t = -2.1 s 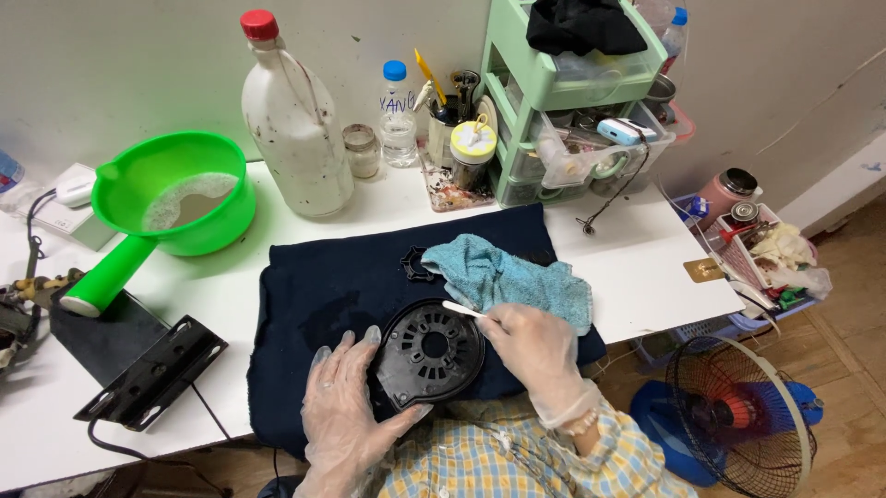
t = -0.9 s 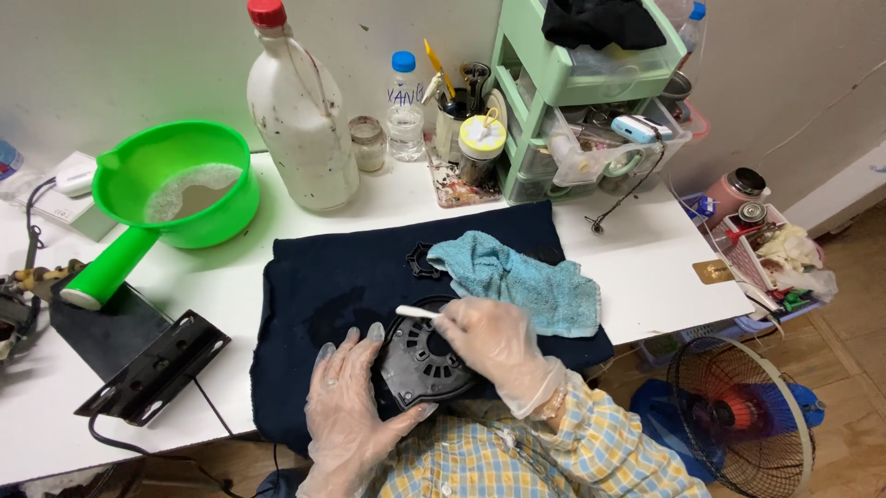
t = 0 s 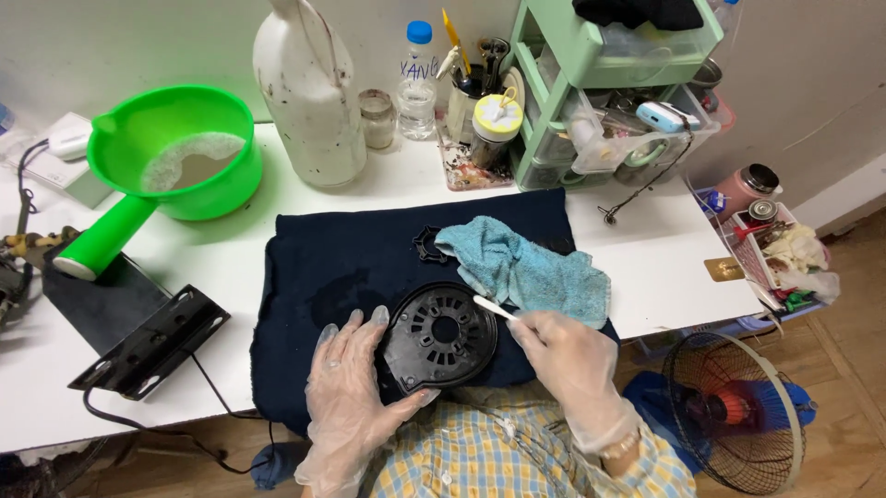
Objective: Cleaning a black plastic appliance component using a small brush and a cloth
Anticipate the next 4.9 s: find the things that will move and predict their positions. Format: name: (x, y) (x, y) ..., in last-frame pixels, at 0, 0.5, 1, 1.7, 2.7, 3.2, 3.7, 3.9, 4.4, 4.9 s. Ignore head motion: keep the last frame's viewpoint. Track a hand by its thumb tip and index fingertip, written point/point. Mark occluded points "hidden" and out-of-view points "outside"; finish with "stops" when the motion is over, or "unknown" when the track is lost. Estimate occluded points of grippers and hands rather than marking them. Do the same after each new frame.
white toothbrush: (507, 315) (470, 310) (502, 342) (481, 351) (493, 312) (503, 350) (494, 356) (493, 361) (434, 351) (423, 369)
right hand: (513, 327)/(517, 322) (479, 316)/(483, 313) (512, 351)/(515, 347) (497, 362)/(498, 357) (498, 321)/(503, 320) (511, 361)/(522, 366) (505, 365)/(516, 369) (507, 371)/(511, 366) (445, 358)/(452, 353) (436, 370)/(445, 370)

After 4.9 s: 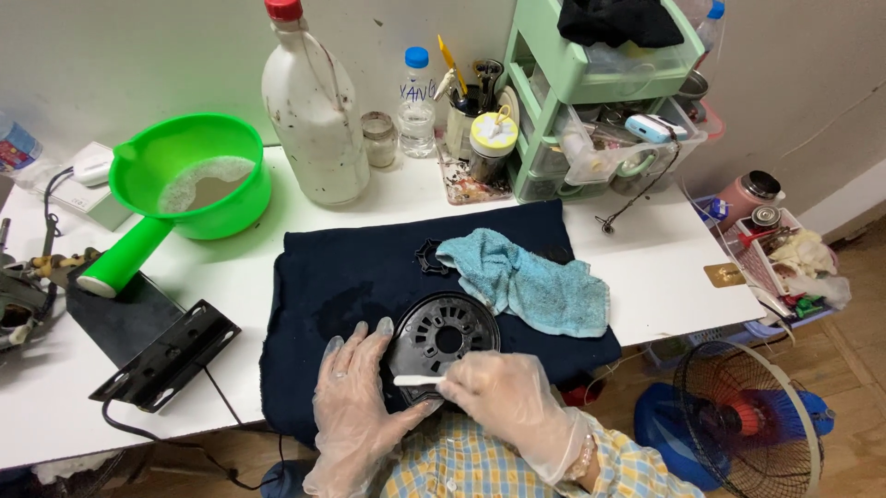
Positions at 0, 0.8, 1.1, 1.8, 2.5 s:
white toothbrush: (429, 380) (418, 363) (419, 370) (423, 387) (470, 339)
right hand: (441, 381)/(451, 381) (427, 366)/(449, 374) (427, 369)/(455, 379) (429, 391)/(440, 385) (484, 344)/(488, 340)

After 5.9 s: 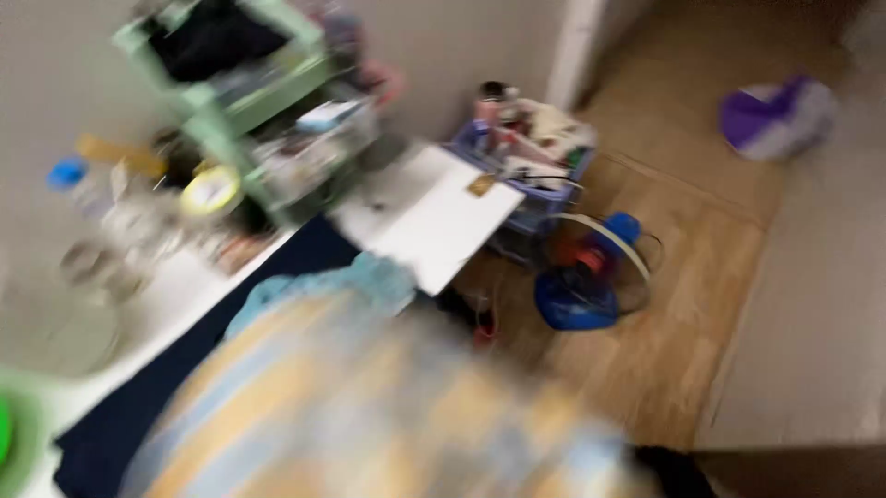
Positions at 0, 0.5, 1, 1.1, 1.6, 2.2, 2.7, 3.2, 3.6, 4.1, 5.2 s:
white toothbrush: hidden (358, 352) (358, 352) (358, 352) (338, 361) (378, 382) (399, 386) (398, 394) (406, 379) (399, 396) (407, 384)
round black vented plastic cover: hidden (315, 414) (305, 410) (291, 416) (315, 412) (318, 409) (324, 417) (324, 418) (326, 419) (326, 417) (319, 425)
left hand: (349, 428)/(273, 373) (333, 460)/(244, 424) (323, 466)/(236, 431) (310, 465)/(235, 436) (338, 457)/(249, 437) (340, 454)/(249, 435) (350, 462)/(256, 436) (350, 462)/(259, 436) (350, 464)/(261, 437) (351, 463)/(264, 438) (343, 472)/(265, 445)

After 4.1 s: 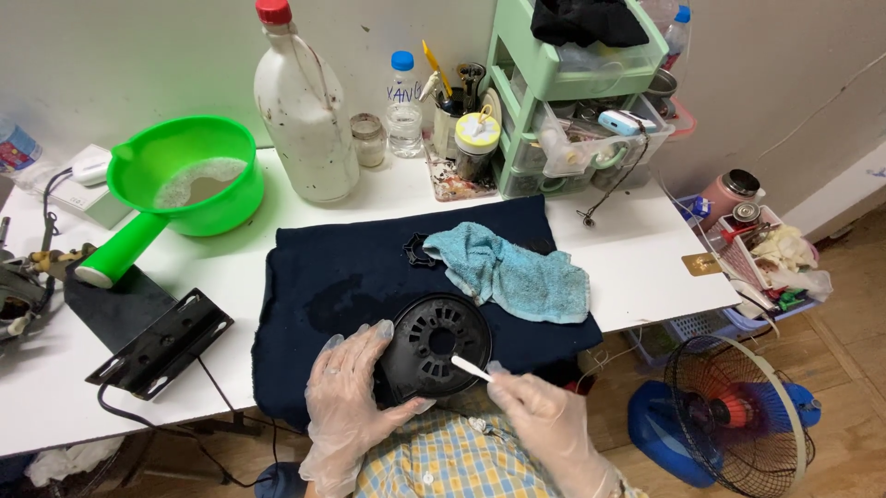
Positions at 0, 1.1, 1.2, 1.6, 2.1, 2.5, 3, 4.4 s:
white toothbrush: (480, 373) (494, 368) (474, 394) (410, 307) (174, 187) (184, 180) (194, 171) (417, 374)
round black vented plastic cover: (435, 347) (425, 350) (424, 348) (412, 359) (402, 378) (403, 372) (404, 364) (403, 329)
left hand: (433, 396)/(387, 332) (421, 399)/(383, 337) (422, 394)/(378, 339) (420, 400)/(376, 341) (416, 404)/(375, 349) (416, 417)/(371, 380) (413, 396)/(374, 340) (414, 375)/(346, 323)
right hand: (498, 387)/(495, 374) (498, 384)/(497, 385) (486, 397)/(483, 388) (414, 322)/(407, 299) (208, 182)/(205, 186) (199, 195)/(202, 186) (216, 145)/(215, 155) (436, 376)/(433, 372)

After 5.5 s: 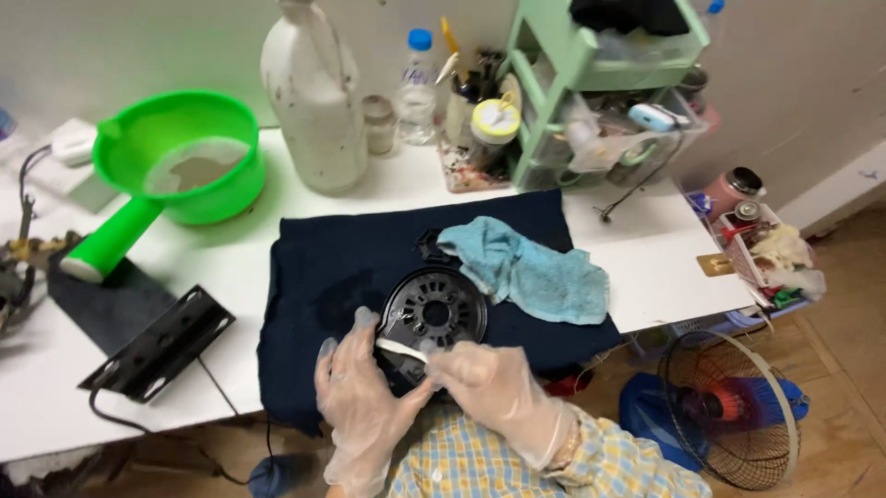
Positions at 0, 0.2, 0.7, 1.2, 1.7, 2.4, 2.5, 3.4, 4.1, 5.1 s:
white toothbrush: (413, 353) (425, 322) (416, 328) (416, 325) (446, 286) (473, 358) (452, 365) (441, 343) (447, 363) (464, 361)
right hand: (435, 352)/(437, 354) (437, 338)/(438, 335) (426, 345)/(431, 341) (432, 338)/(435, 331) (453, 304)/(454, 294) (495, 384)/(495, 375) (478, 390)/(470, 381) (452, 366)/(456, 365) (461, 383)/(458, 368) (482, 382)/(484, 374)

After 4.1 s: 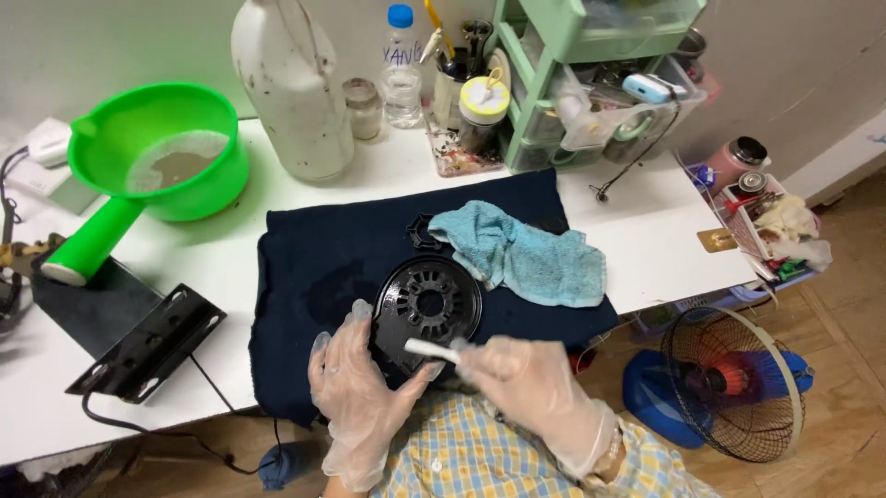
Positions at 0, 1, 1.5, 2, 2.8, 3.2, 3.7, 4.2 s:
white toothbrush: (443, 353) (461, 350) (474, 328) (447, 354) (447, 324) (455, 317) (450, 322) (456, 313)
right hand: (458, 373)/(455, 357) (480, 370)/(482, 362) (494, 346)/(492, 337) (472, 364)/(470, 360) (467, 341)/(464, 335) (482, 329)/(476, 323) (476, 335)/(467, 329) (478, 330)/(468, 325)

